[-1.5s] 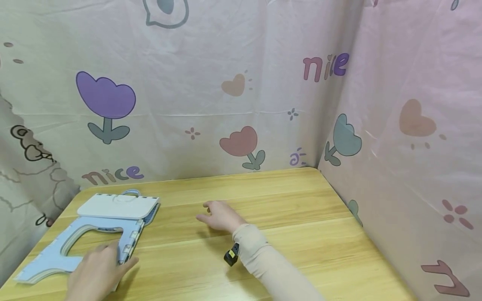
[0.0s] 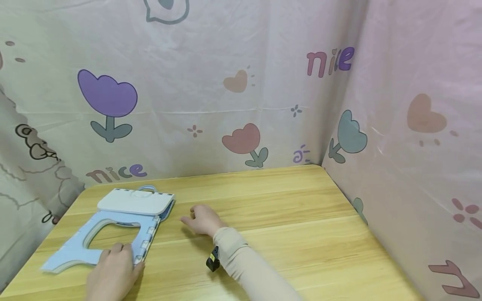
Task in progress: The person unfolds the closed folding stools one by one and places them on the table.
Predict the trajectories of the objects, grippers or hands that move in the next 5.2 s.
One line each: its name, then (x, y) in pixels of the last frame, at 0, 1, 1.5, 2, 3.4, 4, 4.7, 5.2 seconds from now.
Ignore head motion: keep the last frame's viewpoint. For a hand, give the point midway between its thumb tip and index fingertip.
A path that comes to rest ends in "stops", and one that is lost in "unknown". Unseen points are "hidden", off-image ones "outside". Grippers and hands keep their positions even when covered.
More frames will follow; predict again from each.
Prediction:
light blue and white folding stool: (117, 227) (176, 219) (195, 218) (214, 218) (236, 204) (236, 202) (229, 207) (227, 207)
left hand: (129, 264) (179, 255) (194, 259) (209, 259) (222, 253) (220, 250) (224, 252) (226, 254)
right hand: (179, 216) (214, 213) (234, 208) (251, 214) (271, 202) (254, 206) (232, 215) (229, 228)

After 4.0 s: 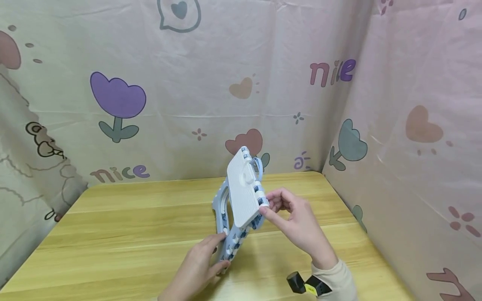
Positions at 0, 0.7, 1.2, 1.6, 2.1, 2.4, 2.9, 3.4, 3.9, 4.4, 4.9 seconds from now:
light blue and white folding stool: (240, 203) (233, 207) (231, 208) (232, 209) stops
left hand: (223, 251) (226, 252) (228, 254) (230, 255) (229, 254) (227, 253) (219, 253) (210, 253) (209, 251) (186, 206) (209, 184)
right hand: (258, 207) (237, 214) (232, 228) (231, 237) (229, 243) (232, 243) (241, 240) (250, 237) (253, 236) (269, 201) (241, 178)

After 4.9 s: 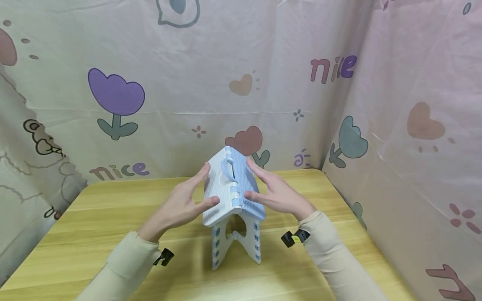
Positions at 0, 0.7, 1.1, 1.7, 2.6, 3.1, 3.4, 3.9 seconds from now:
left hand: (208, 182) (214, 186) (215, 187) (214, 187) (215, 187) (218, 189) stops

